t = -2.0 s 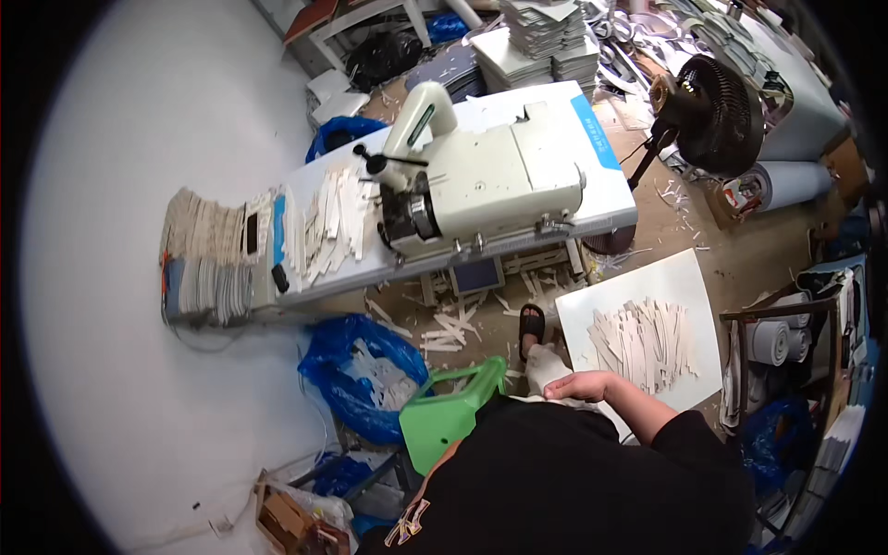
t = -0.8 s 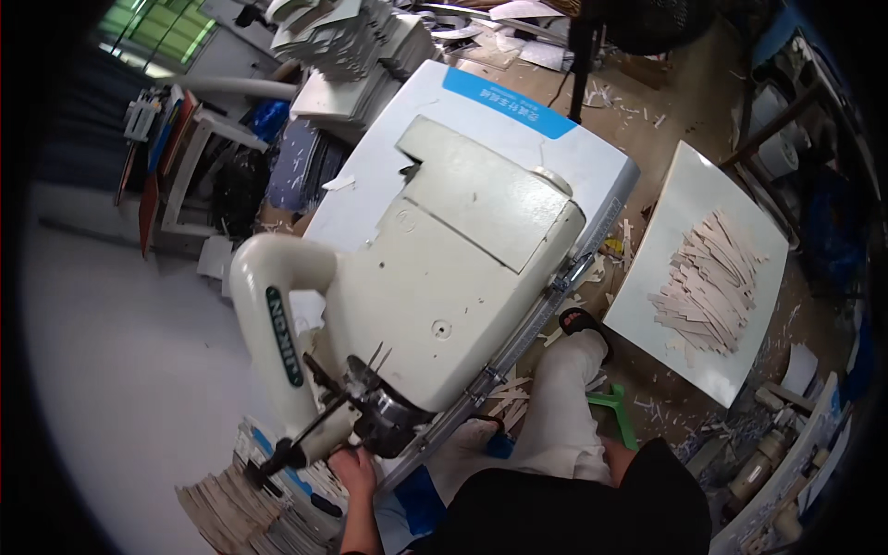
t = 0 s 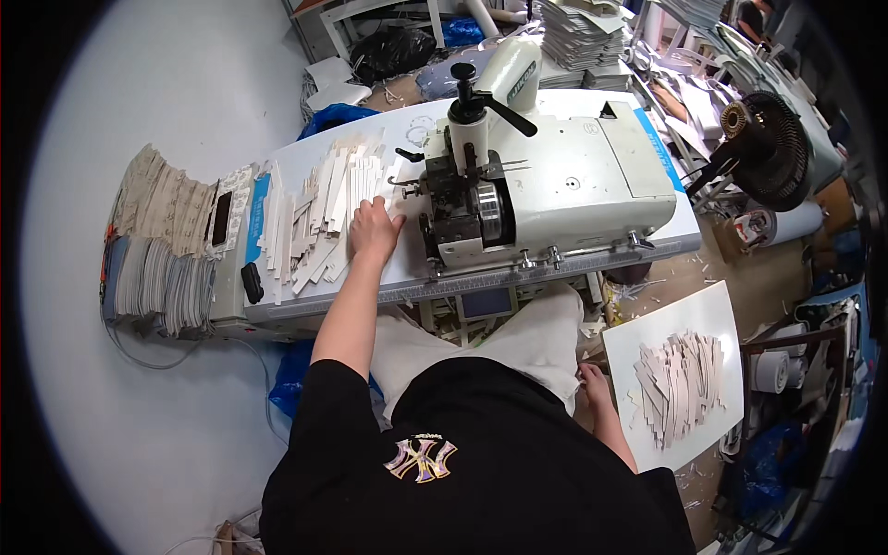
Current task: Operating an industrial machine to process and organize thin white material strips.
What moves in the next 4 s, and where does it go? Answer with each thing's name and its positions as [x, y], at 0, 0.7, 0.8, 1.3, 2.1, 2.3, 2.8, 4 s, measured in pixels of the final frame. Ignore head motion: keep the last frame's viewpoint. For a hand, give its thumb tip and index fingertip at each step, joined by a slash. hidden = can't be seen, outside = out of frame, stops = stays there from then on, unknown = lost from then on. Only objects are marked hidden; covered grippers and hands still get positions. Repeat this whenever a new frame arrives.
thin white strip: [393, 201] [391, 203] [390, 203] [411, 273] [432, 215] [445, 210] [511, 194] [676, 398]
left hand: [400, 217]/[381, 208] [394, 222]/[386, 222] [394, 223]/[387, 222] [386, 281]/[391, 278] [437, 228]/[432, 206] [441, 225]/[437, 204] [462, 223]/[454, 199] [335, 211]/[331, 201]
right hand: [581, 366]/[576, 365] [597, 298]/[594, 287] [586, 273]/[584, 260] [488, 254]/[478, 241] [511, 211]/[512, 196] [500, 207]/[505, 193] [551, 187]/[557, 180] [693, 413]/[697, 435]

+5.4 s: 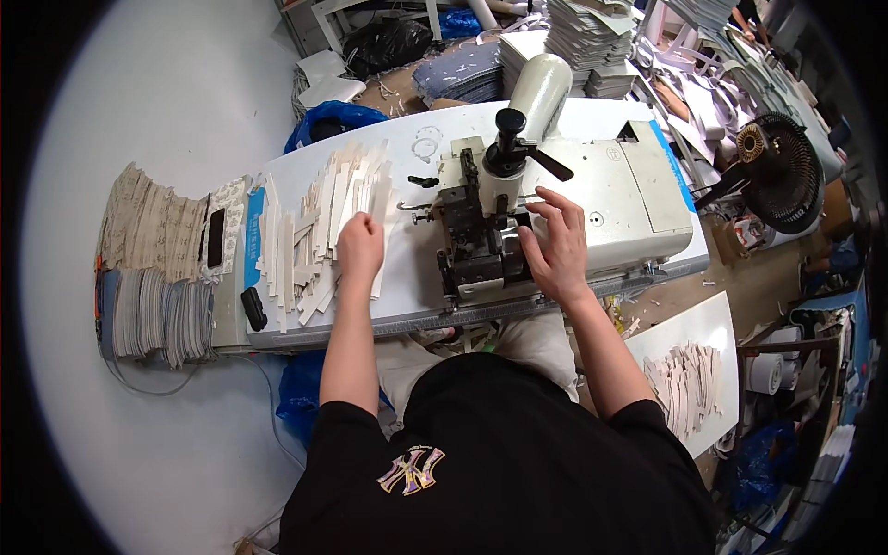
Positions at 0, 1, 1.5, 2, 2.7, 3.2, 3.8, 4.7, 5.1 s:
thin white strip: [375, 201] [477, 239] [636, 257] [667, 392] hidden hidden hidden hidden hidden
thin white strip: hidden hidden hidden hidden hidden [372, 211] [437, 246] [624, 190] [687, 318]
left hand: [370, 222]/[368, 218] [468, 254]/[461, 230] [420, 239]/[419, 229] [346, 221]/[337, 211] [382, 228]/[356, 216] [379, 233]/[367, 227] [442, 258]/[439, 225] [450, 243]/[445, 220] [370, 231]/[356, 212]
right hand: [526, 228]/[530, 207] [526, 226]/[533, 216] [684, 274]/[683, 266] [683, 412]/[682, 421] [695, 279]/[704, 270] [527, 218]/[531, 197] [524, 224]/[527, 209] [657, 227]/[652, 231] [699, 356]/[697, 352]

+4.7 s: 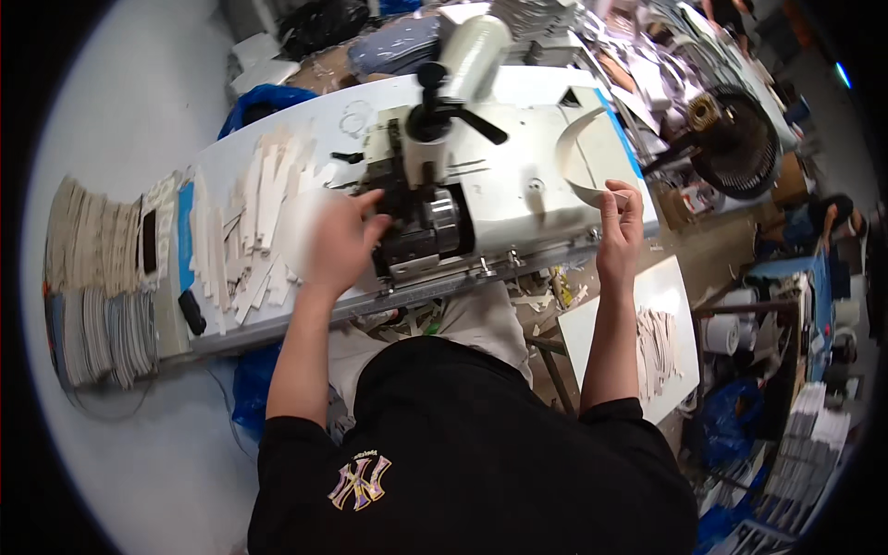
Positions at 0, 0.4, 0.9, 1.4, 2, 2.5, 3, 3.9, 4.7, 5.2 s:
thin white strip: [566, 155] [639, 285] [650, 353] hidden hidden hidden hidden hidden hidden hidden
thin white strip: hidden hidden hidden [268, 181] [368, 228] [424, 211] [574, 156] stops
thin white strip: hidden hidden hidden hidden hidden hidden hidden [320, 212] [454, 202] [591, 159]
left hand: [380, 221]/[374, 197] [300, 216]/[285, 198] [277, 204]/[265, 203] [283, 205]/[272, 200] [388, 235]/[383, 198] [401, 233]/[397, 194] [358, 215]/[347, 189] [311, 221]/[300, 215] [407, 229]/[398, 203] [334, 211]/[325, 195]
right hand: [603, 193]/[598, 198] [653, 321]/[651, 317] [664, 374]/[661, 375] [656, 310]/[659, 306] [459, 216]/[465, 199] [471, 191]/[479, 184] [622, 182]/[619, 180] [584, 192]/[600, 182] [488, 192]/[495, 182] [611, 179]/[607, 178]

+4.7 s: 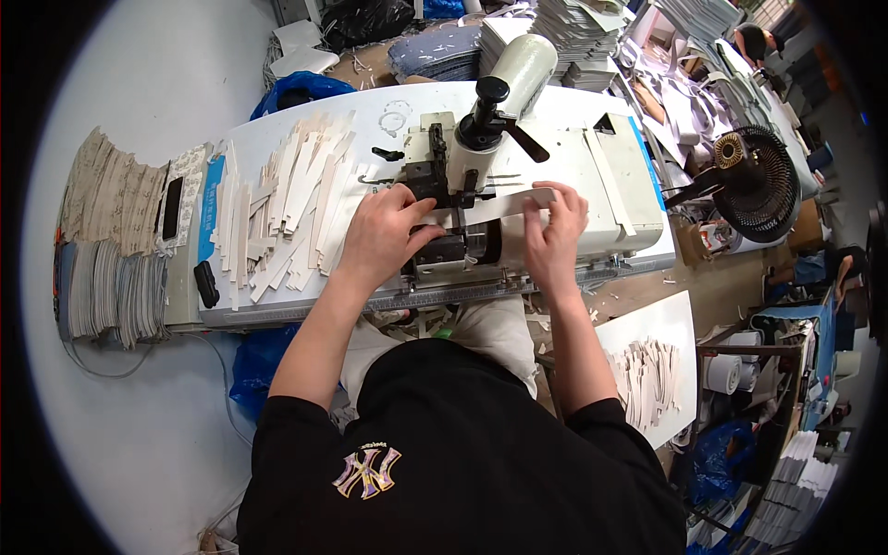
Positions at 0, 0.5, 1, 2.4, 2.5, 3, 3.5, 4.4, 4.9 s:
thin white strip: [486, 211] [620, 186] [606, 180] [606, 180] [606, 180] hidden hidden hidden hidden
thin white strip: hidden hidden hidden [536, 275] [569, 282] [608, 174] [608, 174] hidden hidden
thin white strip: hidden hidden hidden [391, 226] [390, 228] [423, 221] [587, 198] [615, 178] [615, 178]
thin white strip: hidden hidden hidden hidden hidden hidden hidden [442, 289] [472, 281]
left hand: [436, 231]/[431, 205] [366, 205]/[359, 188] [343, 226]/[329, 210] [393, 241]/[387, 207] [394, 242]/[391, 208] [420, 235]/[421, 202] [402, 213]/[398, 196] [440, 282]/[470, 268] [447, 307]/[459, 304]
right hand: [519, 206]/[527, 197] [636, 207]/[632, 206] [612, 215]/[638, 200] [562, 288]/[572, 287] [589, 300]/[599, 295] [518, 246]/[530, 225] [607, 201]/[611, 197] [472, 325]/[479, 291] [479, 290]/[477, 277]

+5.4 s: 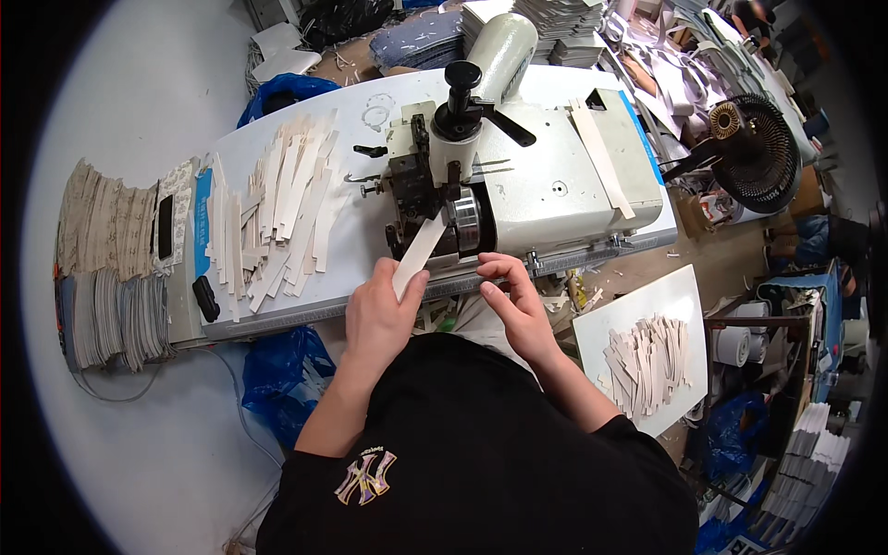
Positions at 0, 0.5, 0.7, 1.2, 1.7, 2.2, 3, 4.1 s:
thin white strip: [418, 255] [508, 267] [594, 198] [601, 159] [605, 156] [605, 156] [605, 156] hidden
thin white strip: hidden hidden hidden hidden hidden hidden [391, 219] [610, 158]
left hand: [422, 273]/[400, 277] [497, 300]/[473, 285] [468, 297]/[459, 282] [394, 272]/[392, 269] [344, 215]/[328, 198] [318, 215]/[306, 204] [413, 226]/[406, 204] [343, 203]/[330, 183]
right hand: [484, 289]/[480, 272] [506, 304]/[507, 250] [618, 216]/[621, 173] [589, 135]/[588, 134] [529, 167]/[534, 145] [499, 181]/[505, 164] [479, 204]/[482, 188] [639, 183]/[651, 185]

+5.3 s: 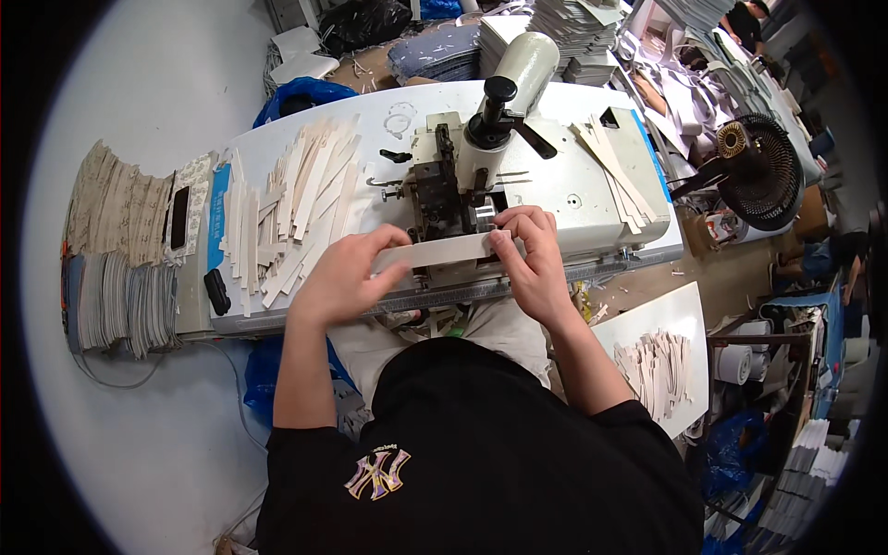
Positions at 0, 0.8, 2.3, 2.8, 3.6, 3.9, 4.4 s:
thin white strip: [438, 251] [428, 222] [605, 172] stops
thin white strip: hidden hidden hidden [390, 227] [442, 209] [505, 205] [557, 202]
left hand: [400, 263]/[401, 247] [443, 231]/[439, 213] [323, 189]/[311, 178] [385, 233]/[381, 210] [440, 232]/[433, 211] [451, 228]/[441, 207] [385, 208]/[377, 201]
right hand: [493, 237]/[499, 243] [492, 212]/[498, 201] [519, 188]/[527, 172] [513, 197]/[518, 184] [498, 215]/[507, 204] [553, 207]/[559, 195] [610, 213]/[615, 203]

